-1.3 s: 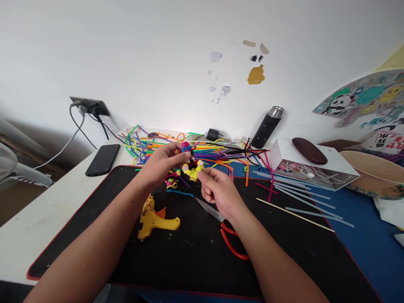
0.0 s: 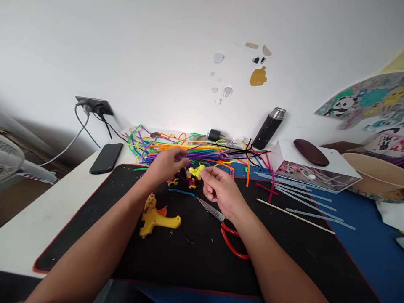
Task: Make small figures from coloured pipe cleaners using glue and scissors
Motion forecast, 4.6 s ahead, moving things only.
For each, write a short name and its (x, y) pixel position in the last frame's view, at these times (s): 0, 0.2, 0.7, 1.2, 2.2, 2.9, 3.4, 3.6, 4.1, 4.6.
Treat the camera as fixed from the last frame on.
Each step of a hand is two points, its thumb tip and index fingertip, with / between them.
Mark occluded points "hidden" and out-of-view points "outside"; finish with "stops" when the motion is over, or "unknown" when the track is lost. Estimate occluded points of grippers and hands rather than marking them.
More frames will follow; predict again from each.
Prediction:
left hand: (191, 160)/(190, 157) (190, 159)/(195, 155) (189, 180)/(202, 168) (190, 181)/(200, 171) (192, 178)/(197, 171) (192, 176)/(200, 169) (193, 177)/(201, 170) (191, 174)/(199, 169) (192, 173)/(199, 167) (194, 176)/(200, 170)

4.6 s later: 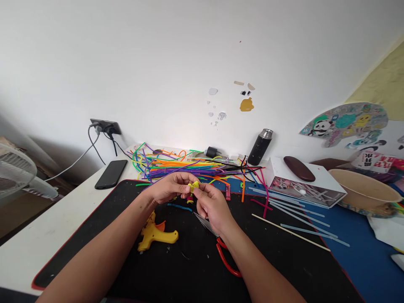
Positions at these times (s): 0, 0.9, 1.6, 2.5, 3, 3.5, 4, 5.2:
yellow twisted pipe cleaner piece: (194, 185) (199, 181) (199, 181) (199, 179) (199, 180) (200, 180) (199, 182) (199, 208)
left hand: (192, 190)/(197, 185) (197, 187)/(200, 179) (204, 190)/(199, 182) (203, 189)/(199, 183) (204, 190)/(197, 185) (202, 185)/(199, 185) (202, 182)/(197, 186) (193, 205)/(197, 207)
right hand: (193, 186)/(196, 194) (200, 182)/(201, 188) (201, 181)/(202, 189) (202, 180)/(201, 187) (202, 180)/(201, 189) (203, 179)/(203, 189) (202, 180)/(201, 189) (210, 175)/(206, 183)

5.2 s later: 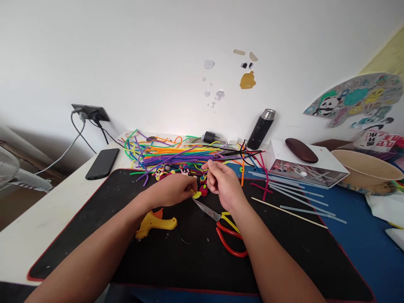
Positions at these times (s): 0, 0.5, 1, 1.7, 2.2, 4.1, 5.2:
yellow twisted pipe cleaner piece: (197, 194) (197, 184) (193, 193) (197, 192) (197, 194) (189, 194) (192, 193)
yellow hot glue gun: (152, 222) (152, 222) (152, 222) (152, 222) (152, 222) (131, 213) (129, 207)
left hand: (191, 192)/(195, 194) (191, 182)/(193, 183) (189, 190)/(188, 193) (191, 189)/(193, 194) (190, 191)/(192, 196) (135, 214)/(143, 214) (194, 178)/(192, 179)
right hand: (208, 159)/(203, 169) (203, 162)/(199, 172) (194, 180)/(195, 186) (200, 180)/(201, 184) (199, 180)/(198, 183) (189, 188)/(189, 192) (192, 181)/(193, 187)

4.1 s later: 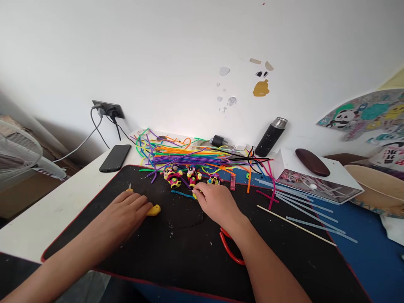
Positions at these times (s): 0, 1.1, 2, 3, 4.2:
left hand: (143, 208)/(150, 210) (202, 180)/(200, 180) (204, 184)/(203, 183) (181, 135)/(181, 134) (173, 128)/(176, 129)
right hand: (196, 190)/(196, 193) (200, 183)/(200, 189) (202, 183)/(201, 188) (225, 159)/(217, 172) (218, 162)/(213, 174)

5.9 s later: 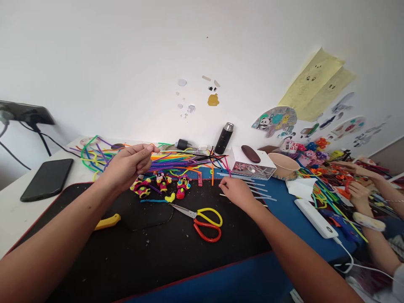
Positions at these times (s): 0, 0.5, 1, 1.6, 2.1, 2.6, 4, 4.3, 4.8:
short magenta pipe cleaner: (220, 185) (223, 186) (184, 178) (176, 178) (178, 181) (176, 178) (180, 182) (175, 179) (168, 170)
left hand: (156, 147)/(158, 152) (159, 148)/(159, 155) (181, 181)/(181, 179) (174, 175)/(175, 180) (177, 181)/(175, 184) (173, 181)/(170, 190) (179, 187)/(179, 189) (174, 187)/(172, 192) (168, 175)/(166, 179)
right hand: (223, 185)/(222, 187) (229, 186)/(227, 188) (194, 184)/(193, 186) (178, 181)/(179, 185) (183, 181)/(187, 188) (189, 202)/(191, 202) (187, 188)/(186, 192) (181, 176)/(181, 181) (175, 171)/(176, 176)

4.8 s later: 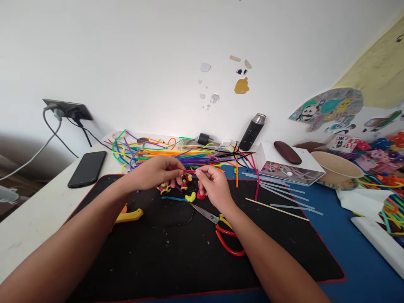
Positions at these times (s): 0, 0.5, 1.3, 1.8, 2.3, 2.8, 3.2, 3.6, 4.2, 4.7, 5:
short magenta pipe cleaner: (189, 172) (192, 169) (185, 161) (178, 155) (179, 158) (185, 161) (174, 147) (159, 137) (173, 145) stops
scissors with red and yellow handles: (216, 221) (216, 221) (216, 221) (216, 220) (219, 221) (225, 238) (202, 186) (192, 167) (196, 175) stops
left hand: (188, 175)/(186, 179) (199, 172)/(193, 174) (193, 163)/(187, 166) (187, 158)/(183, 162) (190, 164)/(184, 167) (193, 167)/(186, 170) (178, 145)/(175, 150) (163, 135)/(161, 139) (176, 144)/(173, 146) stops
right hand: (196, 170)/(196, 176) (199, 178)/(199, 183) (204, 195)/(204, 196) (232, 238)/(224, 223) (233, 240)/(225, 228) (227, 254)/(224, 237) (205, 194)/(201, 206) (209, 165)/(185, 172) (198, 177)/(187, 178) (194, 180)/(185, 180) (194, 180)/(186, 180)

